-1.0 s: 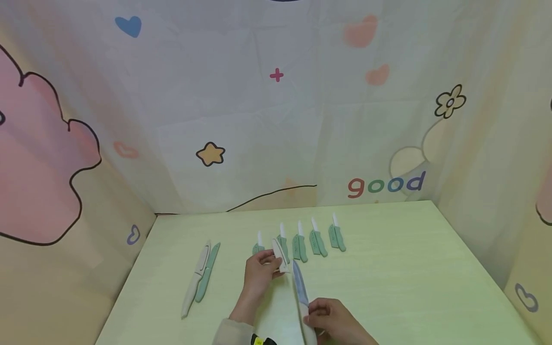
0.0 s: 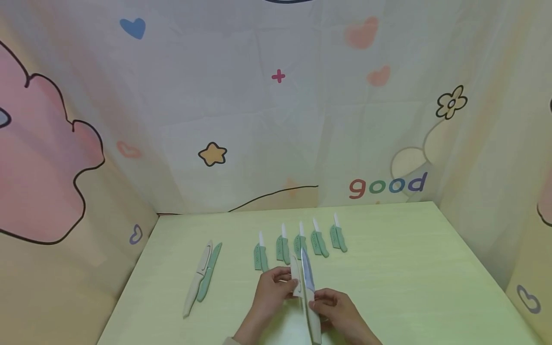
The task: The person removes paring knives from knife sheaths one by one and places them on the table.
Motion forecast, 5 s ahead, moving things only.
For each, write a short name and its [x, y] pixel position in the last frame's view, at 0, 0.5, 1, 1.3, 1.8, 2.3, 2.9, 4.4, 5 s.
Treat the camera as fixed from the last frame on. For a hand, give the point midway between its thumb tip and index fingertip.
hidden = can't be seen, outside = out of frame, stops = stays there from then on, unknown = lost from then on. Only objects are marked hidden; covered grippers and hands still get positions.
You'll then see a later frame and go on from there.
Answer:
cream-handled steel knife: [310, 291] [314, 288] [320, 287] [324, 292] [330, 297] stops
cream knife sheath: [296, 277] [304, 287] [309, 291] [314, 296] [318, 295] stops
left hand: [297, 269] [304, 279] [310, 285] [314, 289] [318, 289] stops
right hand: [308, 292] [312, 289] [316, 289] [321, 295] [328, 298] [330, 297] stops

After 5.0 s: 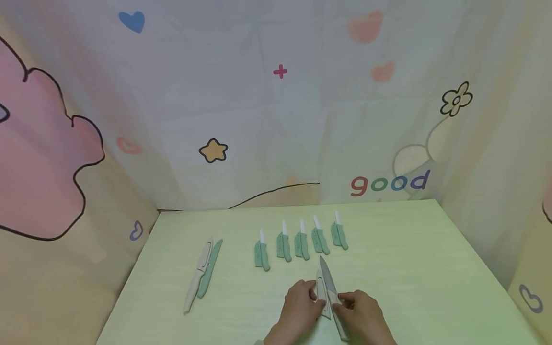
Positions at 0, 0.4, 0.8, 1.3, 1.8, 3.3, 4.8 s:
green paring knife with white blade: [208, 272] [208, 272] [208, 272] [208, 272] [208, 272] [220, 273] [241, 277]
green knife sheath: [216, 252] [216, 252] [216, 252] [216, 252] [216, 252] [227, 257] [239, 257]
left hand: [320, 287] [304, 280] [281, 281] [245, 277] [227, 279] [223, 276] [246, 276]
right hand: [333, 292] [324, 281] [297, 282] [263, 281] [238, 278] [223, 276] [245, 278]

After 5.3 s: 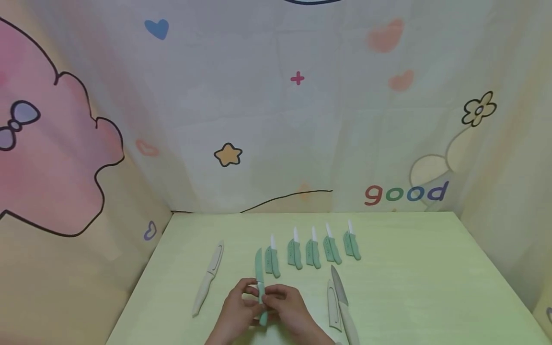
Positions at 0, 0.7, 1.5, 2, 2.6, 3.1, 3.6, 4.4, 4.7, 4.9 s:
green paring knife with white blade: [261, 286] [271, 288] [275, 296] [278, 299] [279, 302] [279, 303] [279, 306] [279, 310] [279, 316] [280, 318]
green knife sheath: [260, 264] [270, 267] [273, 275] [276, 277] [277, 279] [277, 281] [277, 282] [275, 278] [272, 275] [271, 274]
left hand: [266, 285] [275, 286] [273, 263] [276, 265] [278, 267] [278, 267] [277, 268] [274, 265] stops
right hand: [264, 285] [273, 288] [278, 296] [279, 299] [280, 302] [280, 303] [280, 305] [280, 310] [282, 315] [282, 317]

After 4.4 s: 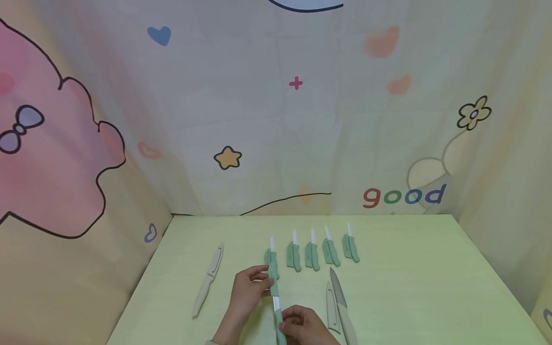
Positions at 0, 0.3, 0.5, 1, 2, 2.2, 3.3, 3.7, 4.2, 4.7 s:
green paring knife with white blade: [278, 311] [278, 317] [279, 319] [282, 315] [288, 307] [289, 304] [295, 287] [297, 283] stops
green knife sheath: [274, 280] [271, 277] [270, 276] [266, 273] [276, 287] [280, 292] [288, 297] [291, 297] stops
left hand: [274, 267] [272, 264] [271, 264] [267, 262] [277, 273] [280, 277] [289, 281] [292, 281] stops

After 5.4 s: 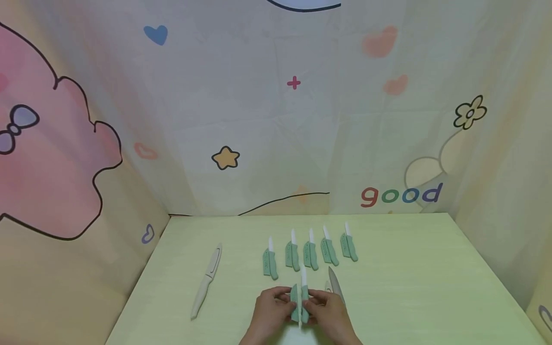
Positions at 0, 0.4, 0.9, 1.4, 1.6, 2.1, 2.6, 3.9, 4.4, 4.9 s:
left hand: [295, 289] [297, 290] [299, 292] [301, 295] [300, 296] [302, 297] [302, 298] [266, 291] [240, 289] [213, 285]
right hand: [303, 288] [306, 292] [305, 292] [306, 294] [306, 296] [308, 297] [310, 296] [270, 294] [250, 296] [240, 298]

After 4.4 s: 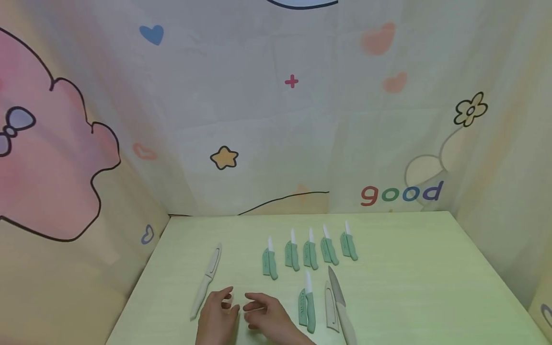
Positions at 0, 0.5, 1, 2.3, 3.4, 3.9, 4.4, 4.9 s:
cream knife with cream sheath: [207, 279] [207, 279] [207, 279] [222, 292] [249, 290] [263, 291] [274, 292] [278, 292]
left hand: [239, 289] [212, 285] [206, 283] [230, 293] [255, 293] [268, 295] [277, 295] [281, 296]
right hand: [249, 297] [239, 299] [229, 300] [233, 297] [253, 291] [266, 294] [274, 295] [278, 295]

